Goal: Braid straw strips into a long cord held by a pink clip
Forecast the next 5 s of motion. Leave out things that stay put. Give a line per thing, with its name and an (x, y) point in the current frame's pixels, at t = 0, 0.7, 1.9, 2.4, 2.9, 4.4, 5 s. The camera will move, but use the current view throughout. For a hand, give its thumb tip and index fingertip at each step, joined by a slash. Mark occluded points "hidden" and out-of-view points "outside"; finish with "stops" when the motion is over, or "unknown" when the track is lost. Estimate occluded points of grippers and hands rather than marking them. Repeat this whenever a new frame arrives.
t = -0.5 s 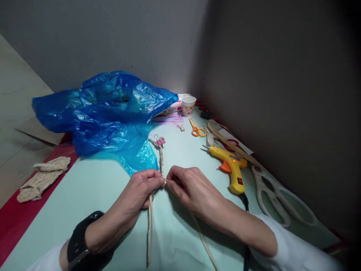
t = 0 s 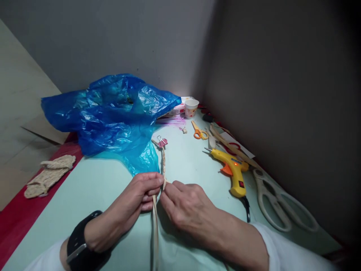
braided straw cord: (164, 179) (164, 179) (165, 177) (165, 180) (164, 181) (162, 168) (164, 164)
pink binder clip: (163, 143) (163, 143) (163, 143) (163, 143) (163, 143) (161, 139) (170, 129)
left hand: (168, 182)/(159, 187) (169, 186)/(167, 194) (172, 180)/(167, 188) (167, 185)/(163, 191) (166, 186)/(160, 192) stops
right hand: (168, 203)/(163, 205) (169, 182)/(173, 194) (168, 184)/(160, 192) (173, 187)/(171, 185) (171, 206)/(165, 207) (161, 136)/(161, 139) (171, 125)/(172, 128)

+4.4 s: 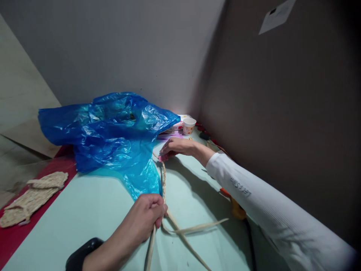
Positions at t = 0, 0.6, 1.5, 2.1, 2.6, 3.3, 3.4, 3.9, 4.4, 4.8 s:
braided straw cord: (164, 188) (167, 185) (159, 177) (161, 176) (161, 175) (160, 178) (160, 178) (160, 174) (163, 174) (163, 176)
pink binder clip: (163, 157) (175, 151) (173, 157) (165, 162) (170, 166) (165, 164) (164, 163) (160, 160) (163, 163) (166, 163)
left hand: (170, 204)/(162, 214) (169, 201)/(161, 217) (165, 188)/(157, 198) (165, 188)/(160, 198) (164, 187)/(158, 197) (163, 189)/(158, 199) (162, 187)/(157, 196) (163, 183)/(159, 191) (167, 182)/(161, 191) (167, 181)/(158, 194)
right hand: (163, 154)/(163, 156) (175, 145)/(176, 148) (173, 152)/(175, 154) (165, 157)/(164, 159) (171, 160)/(170, 159) (165, 160)/(163, 159) (166, 159)/(163, 157) (160, 156)/(157, 157) (165, 160)/(163, 157) (168, 186)/(164, 189)

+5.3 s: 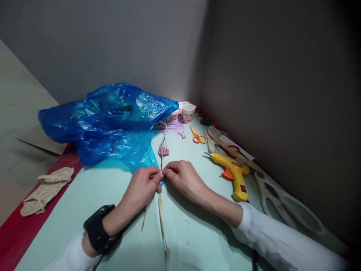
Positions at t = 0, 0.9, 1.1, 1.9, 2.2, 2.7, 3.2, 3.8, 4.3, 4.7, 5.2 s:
left hand: (164, 173)/(160, 186) (169, 188)/(172, 189) (162, 175)/(162, 174) (142, 145)/(147, 142) (160, 167)/(163, 164) (169, 174)/(166, 181) (170, 171)/(168, 178) (168, 175)/(161, 179) (169, 176)/(166, 179) (167, 176)/(163, 191) (177, 184)/(175, 193)
right hand: (167, 171)/(165, 179) (167, 169)/(165, 177) (167, 170)/(166, 176) (168, 170)/(168, 178) (169, 171)/(167, 177) (172, 174)/(171, 181) (175, 174)/(174, 181) (167, 197)/(162, 194) (166, 174)/(171, 183) (172, 172)/(175, 184) (170, 172)/(168, 179)

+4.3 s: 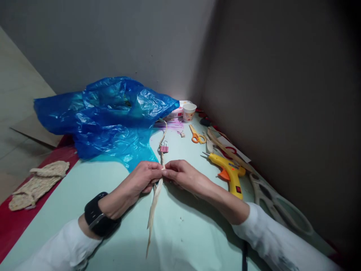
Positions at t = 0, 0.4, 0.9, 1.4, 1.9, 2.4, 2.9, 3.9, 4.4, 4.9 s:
left hand: (167, 174)/(163, 176) (165, 173)/(160, 188) (174, 182)/(172, 190) (173, 169)/(169, 173) (164, 170)/(165, 178) (169, 168)/(167, 177) (169, 174)/(164, 179) (169, 173)/(169, 178) (169, 185)/(171, 193) (168, 167)/(169, 169)
right hand: (164, 171)/(168, 180) (170, 170)/(172, 181) (167, 170)/(166, 176) (166, 170)/(170, 180) (168, 173)/(170, 183) (173, 173)/(171, 180) (178, 173)/(177, 179) (167, 170)/(175, 181) (170, 169)/(167, 180) (172, 171)/(170, 176)

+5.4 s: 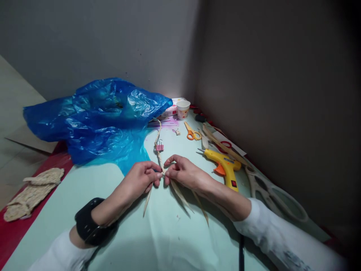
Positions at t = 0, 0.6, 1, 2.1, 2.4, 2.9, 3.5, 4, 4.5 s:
left hand: (165, 173)/(164, 175) (164, 175)/(161, 179) (162, 178)/(156, 181) (165, 177)/(163, 185) (163, 178)/(159, 192) (165, 190)/(168, 188) (168, 172)/(166, 180) (167, 176)/(165, 183) (165, 175)/(163, 182)
right hand: (167, 175)/(163, 168) (174, 174)/(172, 177) (166, 194)/(161, 193) (164, 173)/(164, 184) (167, 174)/(165, 182) (164, 173)/(162, 182) (165, 176)/(159, 180) (168, 177)/(166, 174) (174, 175)/(173, 178)

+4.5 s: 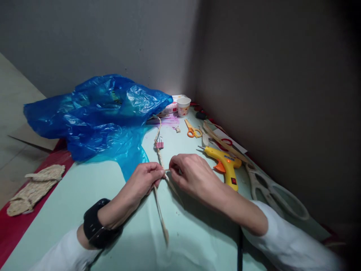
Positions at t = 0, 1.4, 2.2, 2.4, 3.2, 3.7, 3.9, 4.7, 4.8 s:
wide straw strip: (226, 145) (226, 145) (214, 131) (213, 136) (201, 182) (181, 196) (176, 199) (165, 152) (162, 159)
right hand: (174, 172)/(172, 175) (172, 178)/(172, 185) (214, 132)/(211, 135) (206, 130)/(208, 126) (168, 159)/(173, 158) (171, 173)/(167, 163) (174, 169)/(176, 170) (182, 146)/(182, 145) (177, 154)/(179, 155)

